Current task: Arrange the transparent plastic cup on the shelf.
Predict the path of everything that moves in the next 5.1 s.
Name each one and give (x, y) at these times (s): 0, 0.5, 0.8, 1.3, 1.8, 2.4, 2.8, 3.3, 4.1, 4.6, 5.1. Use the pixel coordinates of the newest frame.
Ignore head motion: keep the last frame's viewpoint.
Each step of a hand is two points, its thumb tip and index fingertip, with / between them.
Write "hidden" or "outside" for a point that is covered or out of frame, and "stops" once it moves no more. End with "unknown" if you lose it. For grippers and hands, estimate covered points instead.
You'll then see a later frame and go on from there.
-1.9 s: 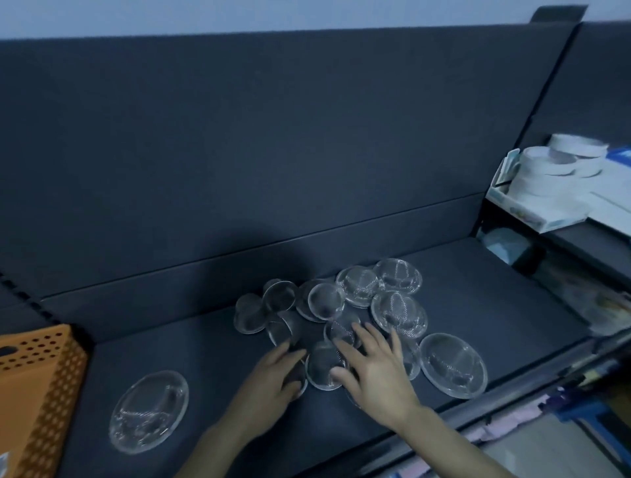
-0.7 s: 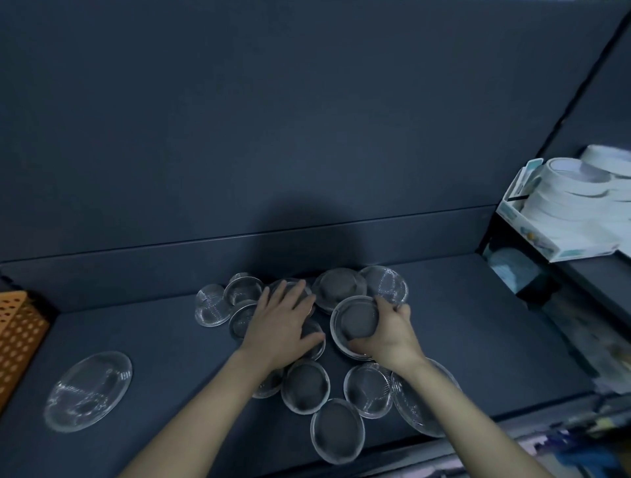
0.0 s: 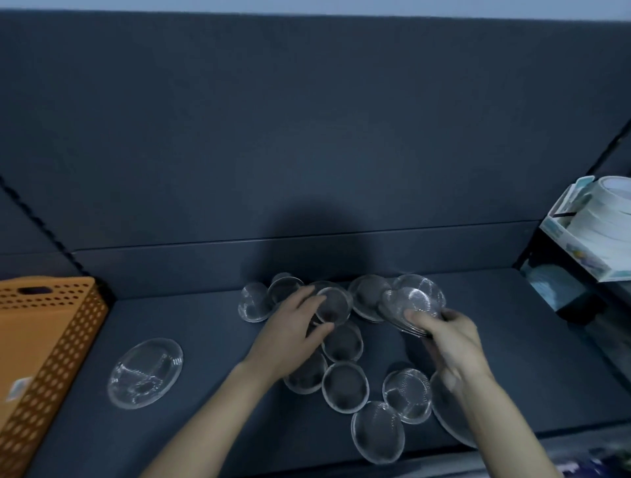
wide shallow mesh strainer: (406, 309) (260, 321) (206, 360) (161, 368) (161, 342) (171, 331) (164, 342) (151, 350) (175, 367) (143, 388) (137, 389)
wide shallow mesh strainer: hidden (277, 306) (232, 336) (242, 364) (232, 328) (232, 328) (232, 324) (204, 321) stops
wide shallow mesh strainer: hidden hidden hidden (241, 362) (232, 326) (232, 326) (232, 322) (206, 319) (258, 303) (274, 317) (267, 315)
small translucent mesh cup: (254, 303) (254, 303) (254, 303) (254, 303) (255, 297) (299, 291) (307, 292) stops
small translucent mesh cup: (284, 289) (284, 289) (284, 289) (284, 289) (284, 289) (327, 284) (331, 294) stops
small translucent mesh cup: (288, 318) (288, 318) (288, 318) (288, 318) (288, 318) (337, 313) (336, 319) stops
left hand: (330, 321)/(325, 289) (228, 335)/(243, 310) (179, 359)/(184, 340) (129, 372)/(139, 353) (130, 345)/(136, 327) (142, 338)/(143, 320) (128, 348)/(130, 331) (118, 355)/(119, 339) (144, 349)/(148, 347) (149, 385)/(124, 357) (159, 361)/(139, 324)
right hand: (402, 315)/(414, 306) (257, 320)/(280, 301) (202, 354)/(236, 324) (211, 379)/(247, 348) (212, 344)/(222, 303) (265, 341)/(288, 325) (222, 338)/(227, 300) (189, 323)/(198, 298) (244, 317)/(256, 282) (257, 321)/(267, 292) (228, 340)/(241, 304)

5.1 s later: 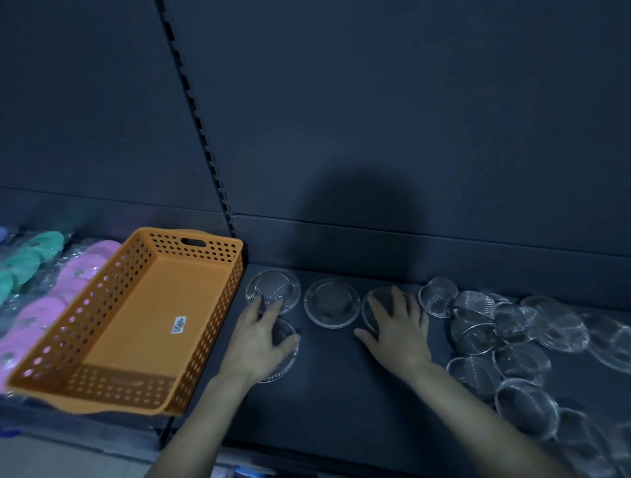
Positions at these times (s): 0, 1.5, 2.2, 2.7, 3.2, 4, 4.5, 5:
wide shallow mesh strainer: (269, 351) (254, 339) stops
wide shallow mesh strainer: (607, 342) (607, 342) outside outside outside outside (483, 300) (338, 346)
wide shallow mesh strainer: (555, 325) (555, 325) (555, 325) (574, 329) (590, 337) (580, 302) (397, 309) (266, 306)
wide shallow mesh strainer: (555, 322) (555, 322) (555, 322) (572, 327) (587, 335) (578, 299) (394, 307) (266, 303)
left hand: (298, 332)/(280, 293) (310, 335)/(295, 296) (510, 338)/(493, 298) (572, 339)/(560, 304) (605, 352)/(583, 311) (607, 308)/(584, 303) (377, 284)/(410, 289) (252, 287)/(277, 285)
right hand: (357, 328)/(369, 294) (381, 327)/(395, 293) (588, 357)/(590, 336) (599, 349)/(626, 324) outside (611, 300)/(606, 304) (456, 302)/(461, 298) (335, 359)/(345, 321)

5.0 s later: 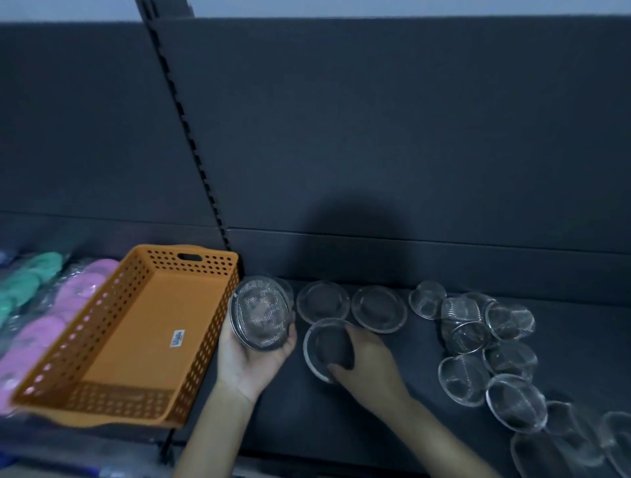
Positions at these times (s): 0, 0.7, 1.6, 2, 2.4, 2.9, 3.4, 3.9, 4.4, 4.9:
wide shallow mesh strainer: (332, 350) (327, 355) (327, 355) (327, 355) (319, 354) (317, 351) stops
wide shallow mesh strainer: (261, 313) (312, 341) (388, 353) (387, 356) (381, 359) stops
wide shallow mesh strainer: (261, 311) (306, 338) (309, 359) (292, 384) (247, 401) (248, 388) (245, 401) (243, 406) stops
left hand: (247, 296)/(272, 293) (322, 320)/(315, 320) (331, 368)/(305, 336) (314, 391)/(284, 345) (272, 408)/(245, 357) (270, 395)/(245, 345) (274, 391)/(234, 340) (275, 344)/(246, 311) (268, 348)/(245, 314) (267, 347)/(246, 314)
right hand: (330, 363)/(339, 326) (335, 320)/(317, 328) (412, 363)/(406, 358) (393, 377)/(401, 346) (338, 378)/(333, 350) (330, 384)/(325, 352) (330, 386)/(326, 356) (306, 331)/(301, 312) (259, 297)/(270, 274) (266, 304)/(270, 276)

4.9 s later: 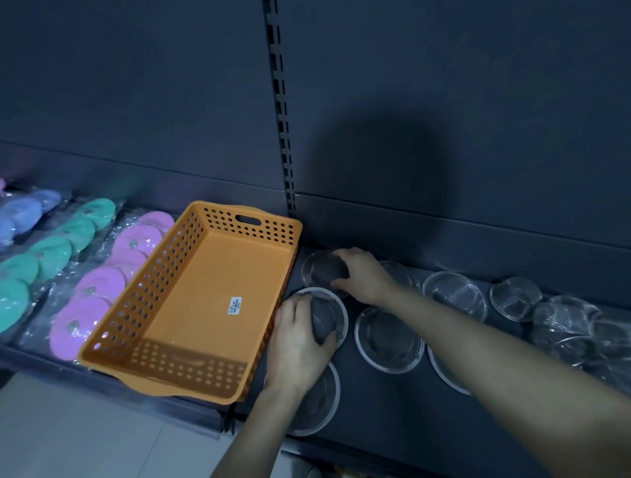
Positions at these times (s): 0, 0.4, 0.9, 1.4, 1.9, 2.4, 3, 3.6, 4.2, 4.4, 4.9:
wide shallow mesh strainer: (454, 367) (454, 367) (454, 367) (454, 367) (470, 356) stops
small translucent mesh cup: (561, 316) (561, 316) (561, 316) (561, 316) (561, 316) (561, 316) (561, 316) (561, 316) (611, 345) outside (621, 344)
small translucent mesh cup: (611, 335) (611, 335) (611, 335) (611, 335) (611, 335) (611, 335) (611, 335) (611, 335) (611, 335) outside outside
small translucent mesh cup: (570, 351) (570, 351) (570, 351) (570, 351) (570, 351) (570, 351) (570, 351) (570, 351) (570, 351) (616, 385) outside
left hand: (334, 331)/(312, 292) (338, 322)/(317, 284) (345, 347)/(315, 297) (342, 362)/(316, 304) (386, 368)/(377, 317) (564, 419)/(556, 361) outside (625, 347)/(581, 302) outside/(626, 345) outside (615, 350)/(603, 311)
right hand: (329, 282)/(333, 250) (348, 271)/(336, 254) (383, 328)/(378, 309) (384, 349)/(385, 309) (439, 370)/(436, 351) (615, 459)/(628, 414) outside outside outside outside outside

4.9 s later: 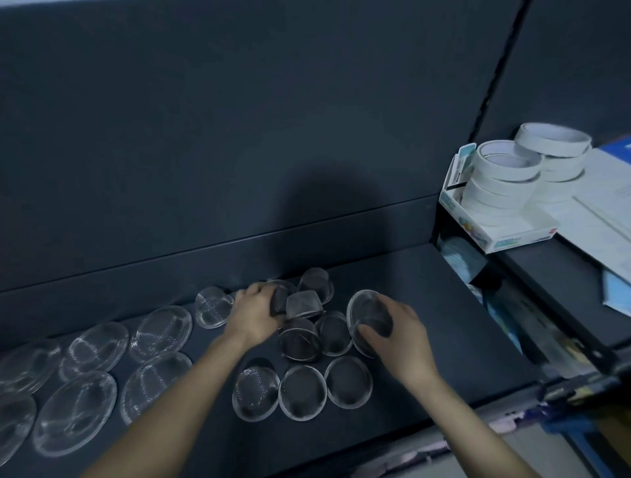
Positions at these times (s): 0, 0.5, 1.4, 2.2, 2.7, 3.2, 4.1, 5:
wide shallow mesh strainer: (276, 298) (268, 291) (121, 401) outside outside outside stops
wide shallow mesh strainer: (370, 322) (366, 319) (190, 387) (143, 460) (136, 467) (123, 461) stops
small translucent mesh cup: (213, 306) (213, 306) (213, 306) (213, 306) (213, 306) (213, 306) (213, 306) (227, 303)
small translucent mesh cup: (304, 305) (304, 305) (304, 305) (304, 305) (304, 305) (304, 305) (304, 305) (267, 297)
left hand: (282, 314)/(276, 285) (271, 303)/(258, 270) (116, 428)/(89, 386) outside/(35, 462) outside/(37, 455) (54, 462)/(40, 413) (141, 395)/(134, 347) (223, 312)/(220, 282)
right hand: (362, 326)/(373, 291) (357, 325)/(368, 290) (172, 416)/(182, 355) outside/(134, 423) outside/(131, 427) (89, 467)/(147, 387) (228, 346)/(237, 322) (264, 304)/(265, 280)

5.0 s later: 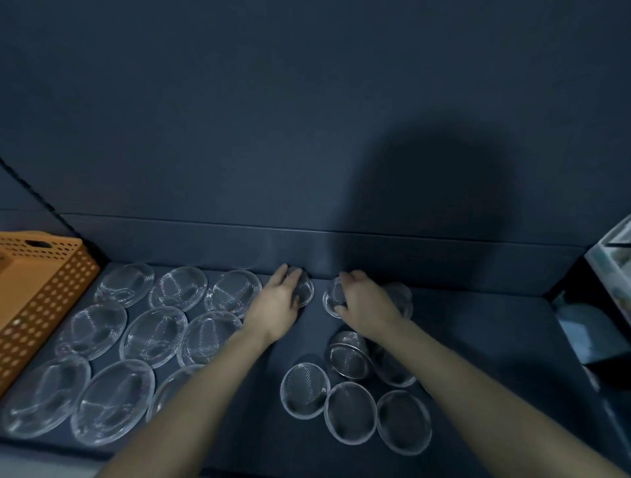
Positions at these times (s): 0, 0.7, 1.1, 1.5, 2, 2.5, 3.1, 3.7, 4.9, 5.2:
small translucent mesh cup: (338, 297) (359, 301) (364, 296) (363, 296) (358, 296) stops
small translucent mesh cup: (396, 300) (406, 305) stops
small translucent mesh cup: (349, 355) (349, 355) (349, 355) (349, 355) (339, 333) (291, 331) (302, 335) (299, 341) stops
small translucent mesh cup: (394, 366) (394, 366) (394, 366) (394, 366) (395, 363) (372, 352) (358, 343) (356, 348) stops
small translucent mesh cup: (443, 378) (443, 378) (443, 378) (443, 378) (443, 378) (443, 378) (443, 378) (425, 362) (418, 362) (418, 362)
small translucent mesh cup: (305, 389) (305, 389) (305, 389) (305, 389) (305, 389) (305, 389) (305, 389) (305, 389) (299, 389) (292, 394)
left hand: (293, 297)/(297, 265) (323, 306)/(325, 289) (318, 307)/(368, 292) (356, 299)/(354, 297) (353, 331)/(339, 322) (296, 348)/(291, 309) (310, 347)/(301, 306) (297, 342)/(299, 321) (307, 410)/(304, 358) (301, 415)/(300, 364)
right hand: (335, 304)/(342, 279) (399, 308)/(409, 279) (401, 315)/(408, 281) (399, 316)/(420, 279) (391, 339)/(396, 323) (371, 358)/(378, 326) (352, 343)/(363, 313) (395, 355)/(410, 320) (340, 412)/(354, 364) (343, 420)/(354, 369)

